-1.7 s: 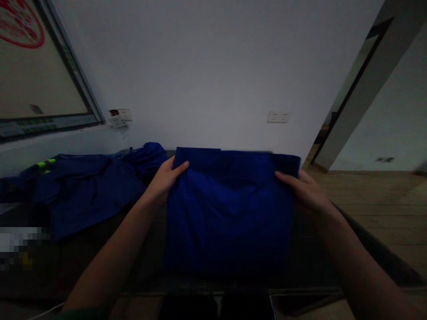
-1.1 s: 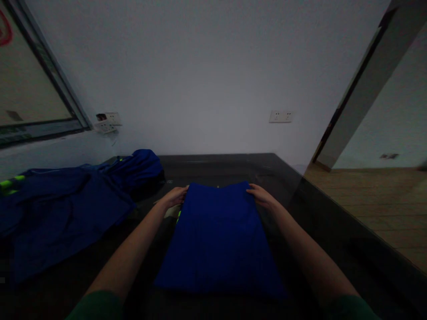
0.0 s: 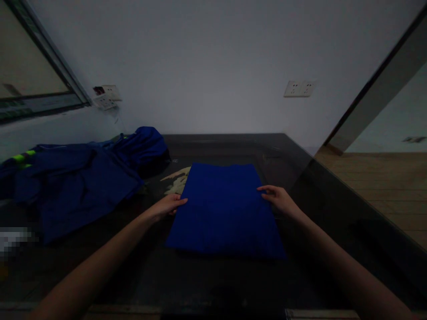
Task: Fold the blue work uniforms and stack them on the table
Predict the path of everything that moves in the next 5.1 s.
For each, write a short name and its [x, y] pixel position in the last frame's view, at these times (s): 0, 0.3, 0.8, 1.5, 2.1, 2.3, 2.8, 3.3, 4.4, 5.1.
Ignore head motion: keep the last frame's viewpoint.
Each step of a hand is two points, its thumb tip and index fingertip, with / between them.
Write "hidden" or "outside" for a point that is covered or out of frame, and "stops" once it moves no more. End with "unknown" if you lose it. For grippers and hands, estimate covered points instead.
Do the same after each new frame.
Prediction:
left hand: [190, 200]/[182, 205] [188, 197]/[183, 197] [208, 175]/[208, 168] [196, 170]/[192, 170] [195, 167]/[194, 165] [196, 168]/[193, 158] [206, 173]/[207, 166] [174, 218]/[177, 205] [177, 234]/[182, 221] [217, 222]/[223, 206]
right hand: [259, 196]/[255, 190] [261, 193]/[258, 187] [236, 177]/[237, 168] [252, 170]/[253, 169] [252, 168]/[253, 166] [250, 166]/[251, 160] [239, 170]/[241, 165] [279, 225]/[274, 214] [271, 236]/[264, 222] [232, 230]/[228, 209]

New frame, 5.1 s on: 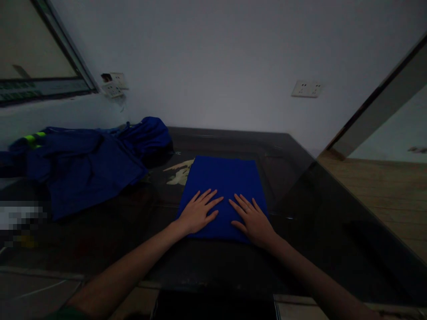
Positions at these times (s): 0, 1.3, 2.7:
folded royal blue work uniform: [223, 192] [223, 197] [287, 163]
right hand: [231, 221]/[228, 201] [257, 176]/[253, 170] [240, 198]/[237, 184]

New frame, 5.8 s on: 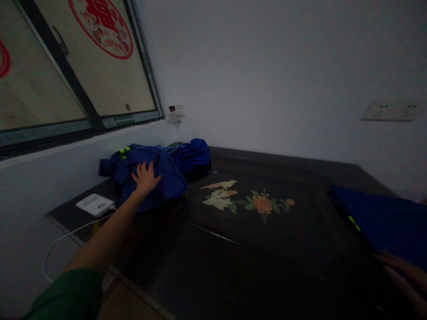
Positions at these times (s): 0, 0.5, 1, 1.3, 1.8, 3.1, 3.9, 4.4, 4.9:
dark blue work shirt with reflective stripes: [152, 176] [149, 173] [176, 186] [282, 232] [279, 228] [283, 249] [291, 226] [318, 161] [298, 182]
left hand: [162, 174]/[152, 162] [140, 176]/[138, 170] [227, 181]/[232, 179] [337, 301]/[344, 268] unknown

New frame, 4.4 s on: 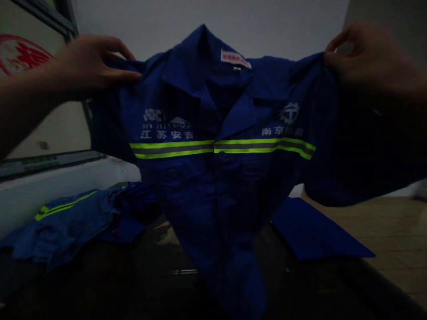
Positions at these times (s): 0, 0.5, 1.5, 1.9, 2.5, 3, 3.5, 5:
dark blue work shirt with reflective stripes: [220, 182] [217, 195] [217, 280] [216, 279] [214, 268] [217, 265] [217, 265] [222, 274]
left hand: [136, 76]/[126, 64] outside [199, 215]/[197, 208] [184, 212]/[182, 206] [175, 217]/[173, 211] [154, 217]/[151, 220] [155, 225]/[154, 226] outside
right hand: [320, 58]/[311, 59] [330, 20]/[336, 19] [234, 219]/[235, 211] [230, 216]/[230, 208] unknown

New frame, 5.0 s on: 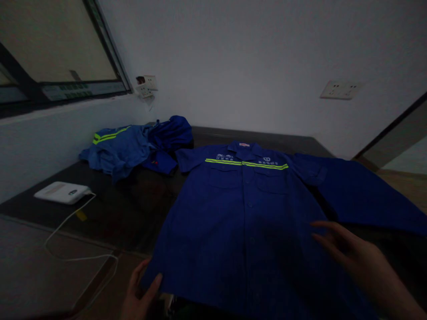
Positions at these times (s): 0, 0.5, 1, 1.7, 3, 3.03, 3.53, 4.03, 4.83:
dark blue work shirt with reflective stripes: [245, 212] [245, 204] [245, 210] [257, 215] [260, 212] [260, 211] [258, 211] stops
right hand: [334, 254]/[333, 241] [183, 172]/[183, 163] [218, 145]/[215, 143] [247, 168]/[250, 161] [239, 286]/[220, 278] [240, 288]/[222, 280] [237, 305]/[222, 300] [238, 173]/[239, 168] [237, 180]/[235, 173]

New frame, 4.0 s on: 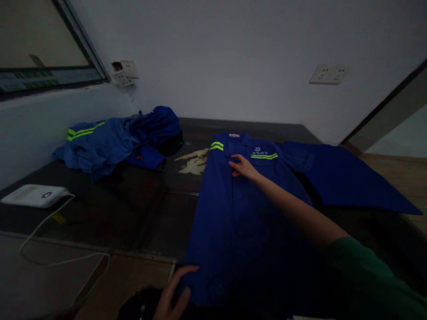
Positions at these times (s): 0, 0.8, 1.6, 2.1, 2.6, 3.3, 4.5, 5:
dark blue work shirt with reflective stripes: [248, 204] [249, 204] [249, 206] [247, 204] [248, 211] [239, 205] [242, 199] [239, 194]
right hand: [229, 165]/[229, 159] [228, 171]/[226, 165] [231, 170]/[226, 164] [230, 172]/[226, 166] [226, 181]/[222, 175] [227, 181]/[221, 175] [202, 196]/[198, 185] [248, 150]/[251, 148]

